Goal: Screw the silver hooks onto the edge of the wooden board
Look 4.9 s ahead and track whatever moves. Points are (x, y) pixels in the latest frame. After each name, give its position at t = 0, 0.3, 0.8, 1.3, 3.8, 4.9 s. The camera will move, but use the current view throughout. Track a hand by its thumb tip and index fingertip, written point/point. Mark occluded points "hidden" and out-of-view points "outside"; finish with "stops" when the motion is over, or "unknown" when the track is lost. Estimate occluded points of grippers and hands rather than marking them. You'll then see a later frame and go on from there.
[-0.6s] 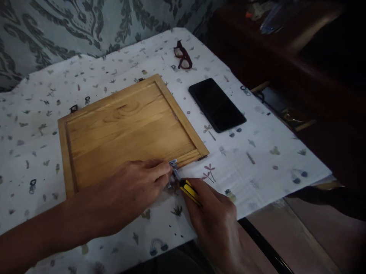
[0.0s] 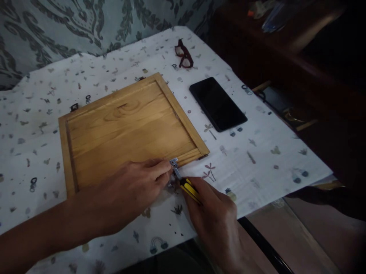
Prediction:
yellow and black screwdriver: (188, 188) (188, 188) (188, 188) (187, 188) (244, 195) (236, 192)
left hand: (148, 186)/(172, 177) (145, 190)/(170, 180) (147, 189)/(171, 179) (146, 190)/(171, 181) (152, 186)/(167, 185) (148, 176)/(167, 176)
right hand: (193, 187)/(179, 187) (194, 186)/(181, 189) (195, 187)/(180, 188) (193, 186)/(179, 187) (265, 158)/(240, 206) unknown

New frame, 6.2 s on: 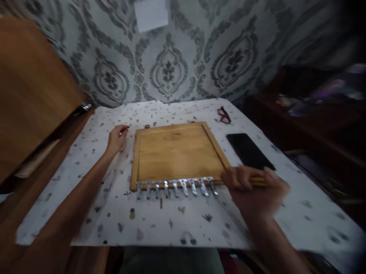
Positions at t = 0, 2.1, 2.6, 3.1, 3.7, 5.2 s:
yellow and black screwdriver: (255, 181) (256, 183) (249, 180) (249, 178) (253, 180) (263, 184)
left hand: (128, 130)/(131, 129) (149, 145)/(152, 143) (135, 121)/(132, 117) (133, 124)/(130, 120) (129, 122)/(128, 124) (212, 178)/(205, 180)
right hand: (268, 172)/(256, 194) (261, 167)/(255, 192) (255, 164)/(251, 191) (262, 159)/(251, 188) (264, 161)/(254, 193) (284, 165)/(260, 196)

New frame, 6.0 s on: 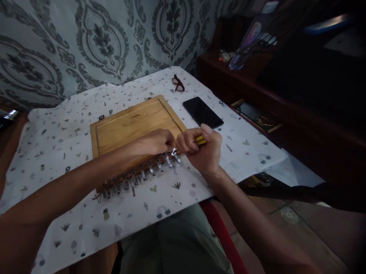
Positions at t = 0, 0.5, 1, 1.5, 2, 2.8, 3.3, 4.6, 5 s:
yellow and black screwdriver: (198, 140) (199, 141) (200, 141) (200, 142) (207, 139) (189, 134) (184, 131) (178, 137) (178, 141)
left hand: (171, 149)/(167, 153) (168, 148)/(169, 151) (178, 163)/(165, 157) stops
right hand: (206, 116)/(201, 151) (203, 119)/(203, 152) (213, 114)/(202, 151) (216, 114)/(203, 151) (216, 108)/(208, 149) (196, 103)/(191, 144) (203, 96)/(184, 136) (169, 140)/(170, 128) (159, 145)/(181, 140)

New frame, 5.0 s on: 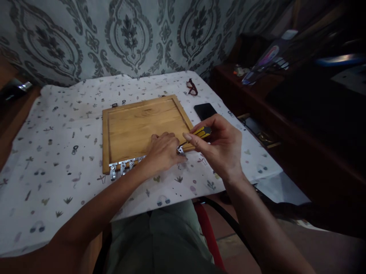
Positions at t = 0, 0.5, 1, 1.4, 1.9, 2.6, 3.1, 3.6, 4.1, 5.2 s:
yellow and black screwdriver: (196, 135) (192, 132) (191, 130) (189, 130) (190, 129) (196, 128) (191, 136) (196, 128) (196, 128) (193, 133)
right hand: (179, 135)/(197, 135) (183, 136)/(187, 131) (186, 133)/(186, 122) (177, 133)/(189, 137) (176, 127)/(200, 137) (185, 130)/(194, 131) (182, 142)/(183, 143) (180, 125)/(188, 131) (187, 129)/(190, 131) (176, 133)/(196, 139)

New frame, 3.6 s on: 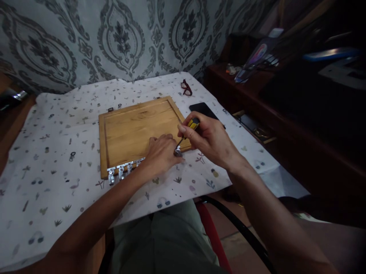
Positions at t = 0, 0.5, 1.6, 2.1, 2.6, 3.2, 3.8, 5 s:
yellow and black screwdriver: (189, 128) (190, 129) (187, 133) (206, 135) (193, 147) (215, 126) (206, 128) (207, 133)
left hand: (182, 158)/(175, 155) (182, 159)/(175, 153) (181, 157)/(176, 150) (182, 158)/(173, 156) (181, 157)/(174, 153) (182, 158)/(173, 154) (184, 159)/(174, 154) (161, 164)/(162, 165)
right hand: (174, 126)/(182, 131) (180, 130)/(185, 132) (170, 134)/(191, 139) (195, 127)/(195, 140) (184, 149)/(181, 150) (238, 98)/(215, 135) (215, 108)/(206, 137) (215, 114)/(208, 144)

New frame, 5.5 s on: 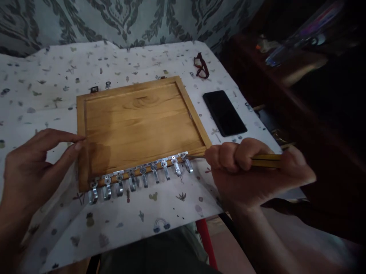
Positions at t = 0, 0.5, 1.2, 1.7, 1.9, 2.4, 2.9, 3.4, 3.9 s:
yellow and black screwdriver: (256, 160) (253, 160) (263, 164) (267, 163) (266, 162) (261, 160) (242, 149) (255, 153) (270, 159)
right hand: (295, 143)/(249, 172) (291, 143)/(248, 171) (306, 145)/(253, 175) (314, 143)/(256, 174) (313, 140)/(255, 172) (298, 137)/(252, 171) (292, 137)/(250, 165) (293, 133)/(250, 167) (317, 135)/(257, 173)

